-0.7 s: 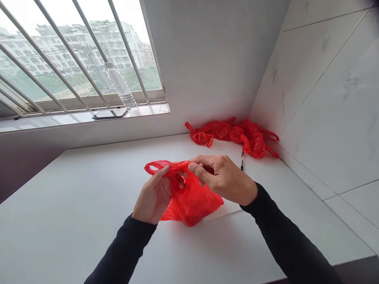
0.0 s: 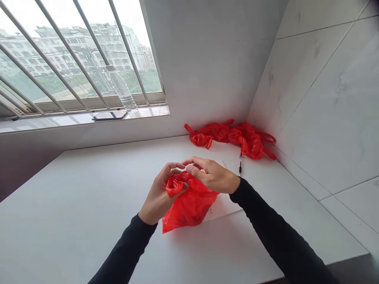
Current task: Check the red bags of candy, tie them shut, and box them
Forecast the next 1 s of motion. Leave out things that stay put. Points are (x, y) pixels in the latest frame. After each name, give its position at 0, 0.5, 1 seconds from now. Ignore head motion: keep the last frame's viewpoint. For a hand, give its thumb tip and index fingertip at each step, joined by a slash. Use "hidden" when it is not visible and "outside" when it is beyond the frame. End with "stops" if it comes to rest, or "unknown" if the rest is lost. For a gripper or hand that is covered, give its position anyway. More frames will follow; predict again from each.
red plastic bag of candy: (189, 204) (194, 204) (192, 196)
left hand: (188, 185)/(185, 171) (183, 180)/(186, 171) (170, 166)/(177, 163)
right hand: (187, 168)/(180, 166) (188, 175)/(186, 179) (197, 157)/(195, 159)

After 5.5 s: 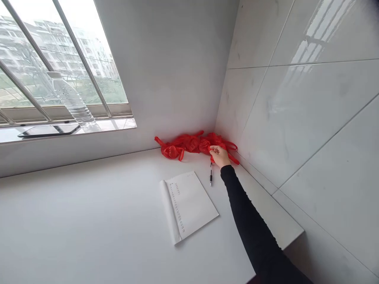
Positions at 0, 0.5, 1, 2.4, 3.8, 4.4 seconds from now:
red plastic bag of candy: (207, 145) (205, 150) (141, 195) (156, 206) (157, 204) (151, 208)
right hand: (210, 150)/(210, 148) (205, 145)/(203, 141) (167, 171)/(165, 181) (168, 182)/(168, 185) (177, 184)/(178, 185) (177, 181)/(176, 181)

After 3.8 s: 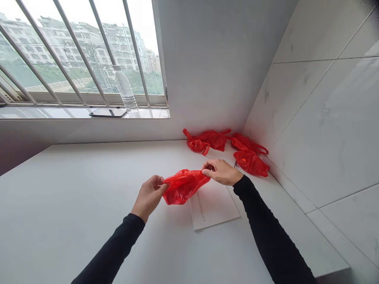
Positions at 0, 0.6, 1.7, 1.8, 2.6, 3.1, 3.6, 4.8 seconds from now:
red plastic bag of candy: (184, 186) (178, 189) (182, 195) (182, 193) (181, 204) (184, 210) (181, 207) (178, 210)
left hand: (169, 184)/(165, 186) (163, 175)/(163, 178) (164, 177)/(160, 172) (162, 176)/(164, 170) (161, 182)/(158, 186) (160, 188)/(158, 199) (153, 181)/(157, 176) (159, 184)/(162, 179)
right hand: (203, 173)/(203, 174) (204, 170)/(202, 170) (203, 203)/(199, 193) (201, 205)/(198, 189) (192, 207)/(181, 197) (181, 206)/(177, 200) (179, 207)/(179, 208) (172, 203)/(178, 204)

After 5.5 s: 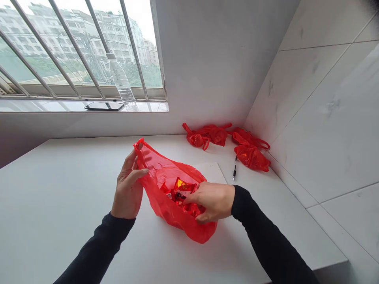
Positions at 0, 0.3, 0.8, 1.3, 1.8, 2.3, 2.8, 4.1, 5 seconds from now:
red plastic bag of candy: (176, 197) (175, 188) (183, 196) (178, 196) (179, 195) (177, 193) (176, 188) (172, 207) (180, 207)
left hand: (149, 168)/(144, 147) (150, 161)/(138, 143) (160, 165)/(164, 166) (150, 160)/(153, 170) (142, 162)/(147, 169) (147, 164)/(153, 171) (141, 161)/(148, 167) (169, 170)/(181, 172) (175, 181)/(176, 178)
right hand: (198, 221)/(184, 209) (199, 172)/(188, 161) (200, 195)/(197, 171) (199, 205)/(198, 203) (197, 185)/(192, 185) (203, 195)/(202, 191) (201, 175)/(199, 174) (185, 176)/(184, 180) (181, 183)/(173, 184)

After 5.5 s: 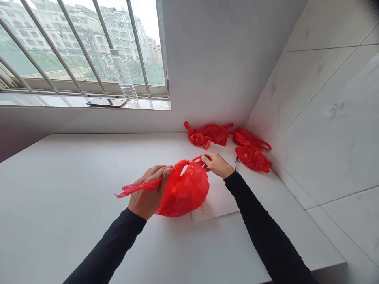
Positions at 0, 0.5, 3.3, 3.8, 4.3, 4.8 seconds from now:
red plastic bag of candy: (182, 191) (183, 165) hidden hidden hidden hidden
red plastic bag of candy: (253, 159) (253, 159) (249, 152) (249, 142) (183, 190) (190, 200)
left hand: (170, 173)/(175, 173) (143, 162)/(143, 174) unknown
right hand: (199, 159)/(200, 163) (209, 151)/(211, 156) (245, 147)/(252, 139) (249, 139)/(252, 137) (184, 182)/(182, 169) (191, 188)/(186, 184)

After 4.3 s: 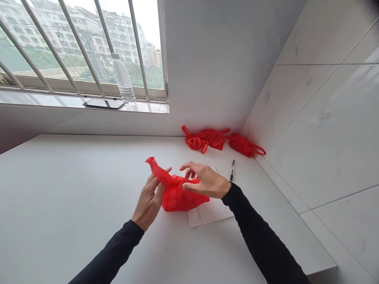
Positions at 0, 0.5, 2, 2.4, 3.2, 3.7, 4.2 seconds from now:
red plastic bag of candy: (181, 196) (187, 206) (177, 188) (178, 190) (154, 182) (166, 191) (167, 191)
white notepad: (210, 207) (210, 207) (210, 207) (210, 207) (214, 196) (221, 182) (221, 182)
left hand: (166, 180)/(172, 173) (180, 196)/(183, 193) (146, 167)/(147, 176) (152, 174)/(152, 177) (137, 173)/(123, 167) (156, 173)/(151, 166) (160, 170)/(158, 177)
right hand: (182, 187)/(181, 173) (189, 193)/(184, 189) (207, 158)/(206, 159) (201, 170)/(204, 167) (195, 186)/(194, 177) (180, 186)/(178, 190) (187, 191)/(185, 181)

